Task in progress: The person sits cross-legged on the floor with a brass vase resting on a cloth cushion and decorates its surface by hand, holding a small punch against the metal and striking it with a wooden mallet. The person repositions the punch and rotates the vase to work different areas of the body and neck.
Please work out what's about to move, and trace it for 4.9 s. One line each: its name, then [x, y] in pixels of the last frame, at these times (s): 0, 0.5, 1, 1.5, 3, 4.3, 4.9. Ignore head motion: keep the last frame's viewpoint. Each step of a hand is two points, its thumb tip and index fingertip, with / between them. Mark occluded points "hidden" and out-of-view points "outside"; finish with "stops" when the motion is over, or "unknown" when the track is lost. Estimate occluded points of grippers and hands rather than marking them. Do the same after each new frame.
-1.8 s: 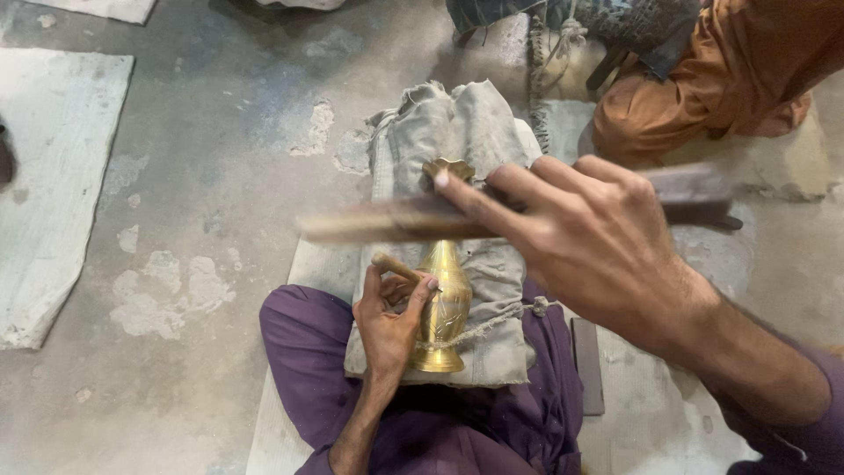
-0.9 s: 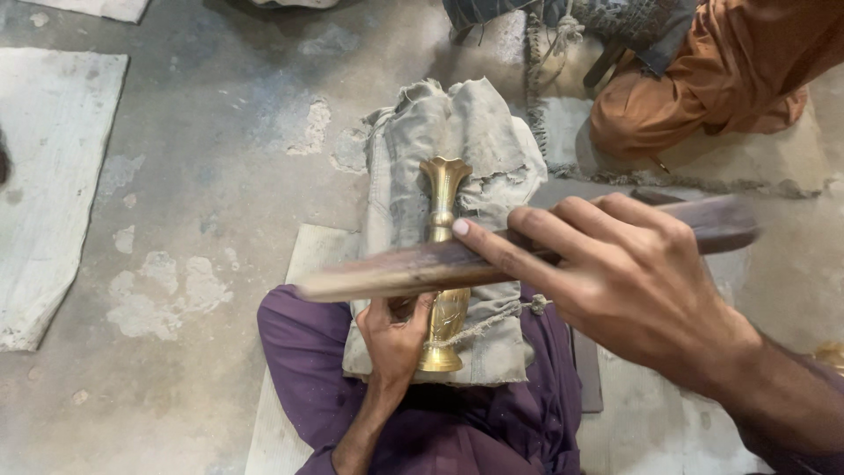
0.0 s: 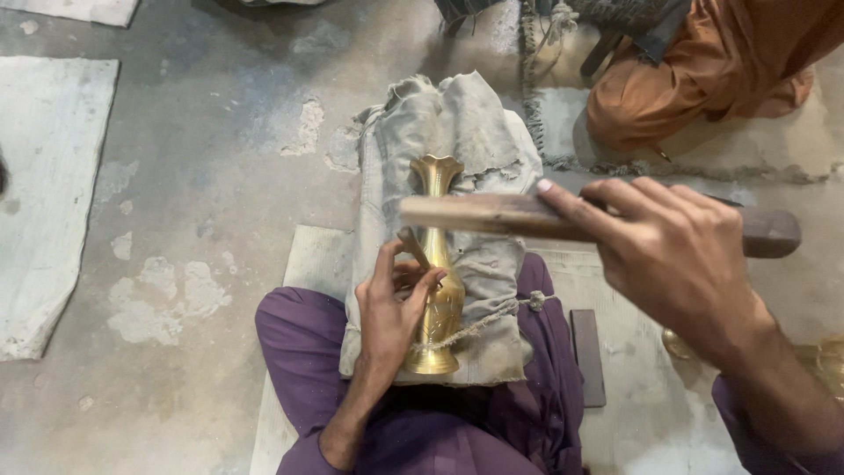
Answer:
long wooden mallet stick: [600, 222] [567, 199] [579, 191] [565, 183] [574, 184] [567, 317] [663, 388]
small metal punch: [418, 253] [416, 257] [425, 250] [427, 246] [465, 233] [499, 278] [482, 251]
left hand: [439, 271]/[414, 243] [437, 274]/[414, 246] [443, 270]/[422, 237] [443, 270]/[423, 231] [459, 267]/[461, 225] [468, 299]/[506, 270] [459, 278]/[487, 238]
right hand: [593, 215]/[549, 194] [567, 199]/[524, 166] [582, 201]/[536, 160] [584, 201]/[537, 149] [583, 241]/[591, 171] [573, 361]/[591, 314] [552, 367]/[590, 355]

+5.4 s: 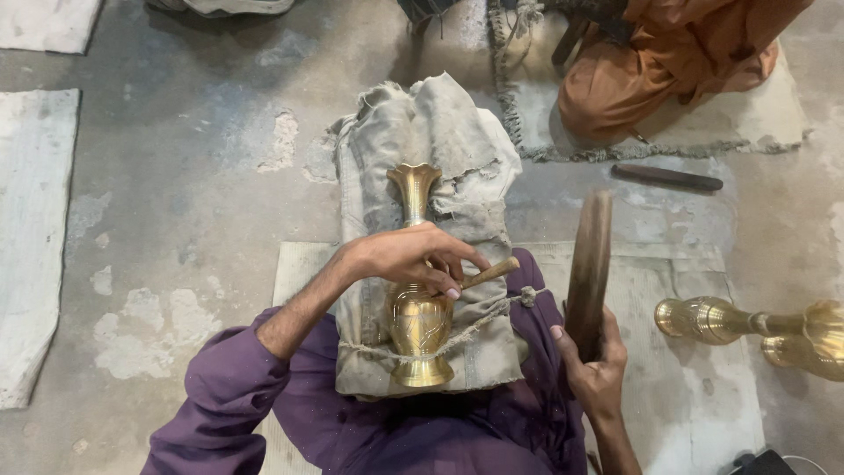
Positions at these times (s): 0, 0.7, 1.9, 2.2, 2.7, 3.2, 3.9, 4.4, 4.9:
long wooden mallet stick: [589, 277] [552, 320] [572, 236] [568, 215] [567, 199] [552, 231] [599, 280] [591, 303] [583, 315]
small metal punch: [487, 274] [487, 297] [459, 240] [448, 236] [426, 237] [468, 252] [483, 269] [486, 281] [480, 281]
left hand: [458, 294]/[490, 265] [454, 307]/[492, 287] [453, 273]/[458, 230] [447, 269]/[442, 233] [438, 270]/[421, 231] [454, 281]/[470, 242] [457, 289]/[487, 258] [457, 298]/[488, 269] [451, 297]/[484, 269]
right hand: [559, 331]/[583, 297] [557, 351]/[576, 315] [570, 267]/[555, 211] [581, 237]/[545, 189] [581, 214]/[536, 172] [586, 278]/[578, 222] [566, 318]/[582, 297] [560, 329]/[567, 310] [573, 336]/[586, 307]

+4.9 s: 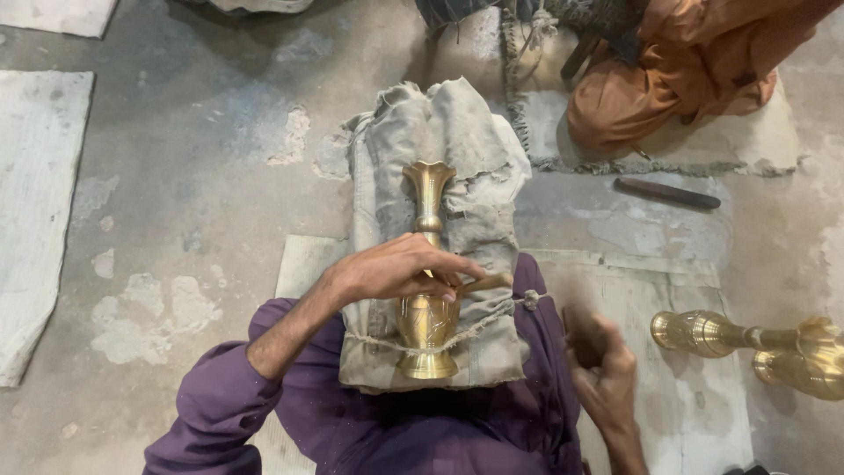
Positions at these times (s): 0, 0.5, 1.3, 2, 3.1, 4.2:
long wooden mallet stick: [580, 323] [575, 315] [622, 317] [531, 199] [534, 179] [545, 215]
small metal punch: [483, 284] [485, 287] [422, 232] [412, 240] [432, 234] [449, 242]
left hand: [453, 297]/[487, 272] [455, 300]/[486, 275] [423, 263]/[421, 221] [433, 264]/[410, 232] [441, 263]/[427, 221] [450, 270]/[446, 229]
right hand: [569, 344]/[584, 316] [587, 344]/[600, 315] [553, 341]/[579, 318] [534, 282]/[551, 226] [570, 215]/[539, 154] [572, 240]/[547, 186]

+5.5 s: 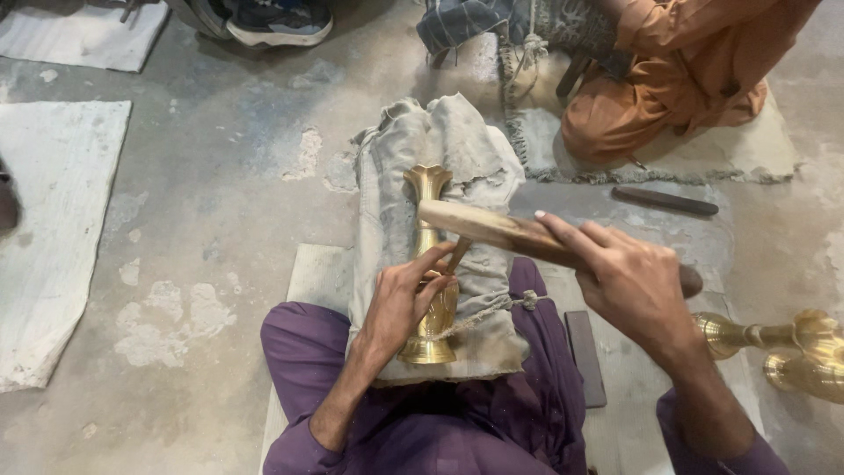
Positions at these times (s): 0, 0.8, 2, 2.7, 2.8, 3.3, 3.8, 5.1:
long wooden mallet stick: [559, 245] [547, 230] [545, 234] [545, 247] [549, 241] [562, 274] [553, 286] [517, 195]
small metal punch: [455, 259] [462, 260] [457, 264] [456, 269] [457, 270] [456, 277] [413, 246] [429, 240]
left hand: [454, 280]/[453, 243] [454, 283]/[457, 244] [453, 290]/[453, 250] [456, 294]/[451, 255] [454, 293]/[452, 256] [451, 300]/[448, 264] [434, 271]/[413, 234] [441, 265]/[422, 228]
right hand: [572, 261]/[547, 216] [571, 268]/[567, 210] [567, 266]/[559, 214] [574, 272]/[563, 226] [567, 286]/[560, 229] [584, 287]/[555, 245] [490, 337]/[495, 314] [551, 224]/[506, 172]

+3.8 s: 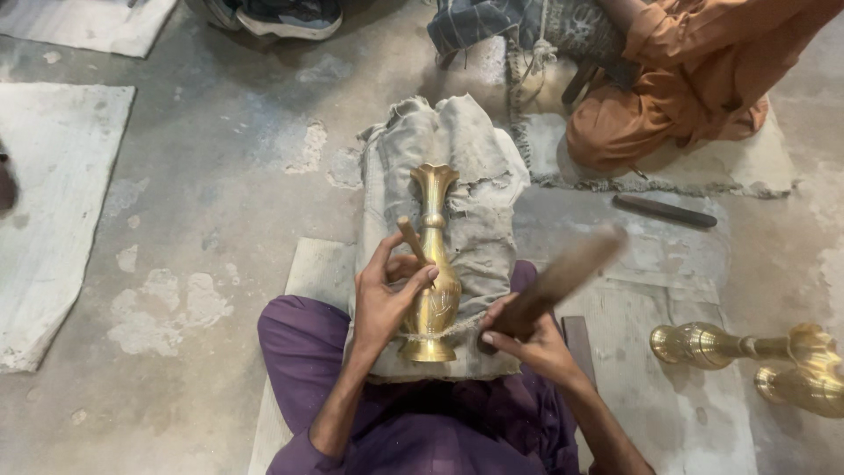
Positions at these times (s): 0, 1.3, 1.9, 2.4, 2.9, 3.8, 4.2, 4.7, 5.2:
long wooden mallet stick: [551, 290] [520, 198] [526, 194] [513, 188] [535, 195] [543, 241] [546, 239] [546, 244] [544, 251]
small metal punch: [414, 244] [430, 239] [438, 238] [446, 241] [450, 251] [450, 257] stops
left hand: [434, 270]/[414, 232] [442, 264]/[424, 226] [447, 267]/[434, 224] [446, 271]/[440, 231] [450, 276]/[449, 237] [449, 281]/[451, 243] [448, 282]/[449, 242] [446, 283]/[447, 245] [444, 284]/[441, 246]
right hand: [486, 338]/[492, 316] [553, 228]/[510, 174] [561, 226]/[531, 169] [559, 237]/[541, 174] [572, 253]/[568, 188] [565, 260]/[545, 215] [565, 273]/[545, 217] [569, 275]/[541, 221] [571, 274]/[541, 225]

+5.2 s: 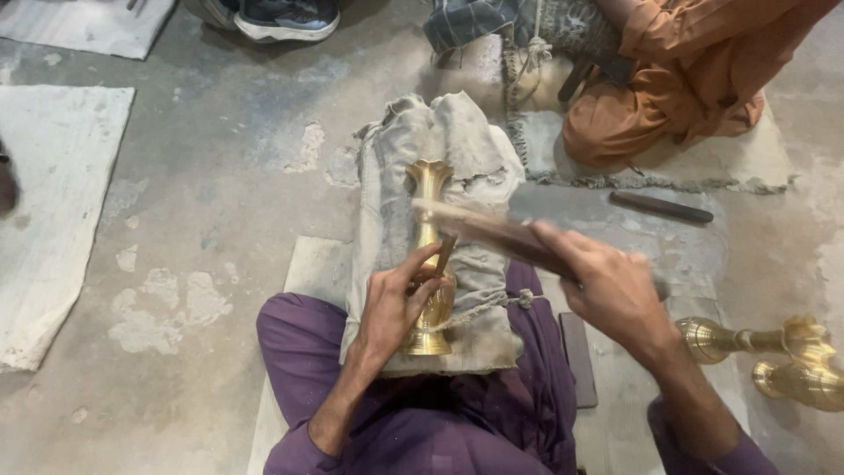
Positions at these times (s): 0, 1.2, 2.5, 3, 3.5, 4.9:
long wooden mallet stick: [541, 248] [545, 212] [542, 185] [486, 170] [511, 190] [544, 230]
small metal punch: [444, 256] [445, 268] [423, 233] [422, 235] [431, 234] [446, 247]
left hand: [442, 281]/[439, 243] [447, 292]/[439, 255] [437, 259]/[420, 221] [437, 260]/[420, 225] [440, 261]/[427, 223] [446, 272]/[446, 233]
right hand: [568, 271]/[537, 222] [569, 261]/[574, 206] [517, 279]/[526, 233] [529, 220]/[510, 156] [547, 218]/[503, 167] [564, 248]/[540, 205]

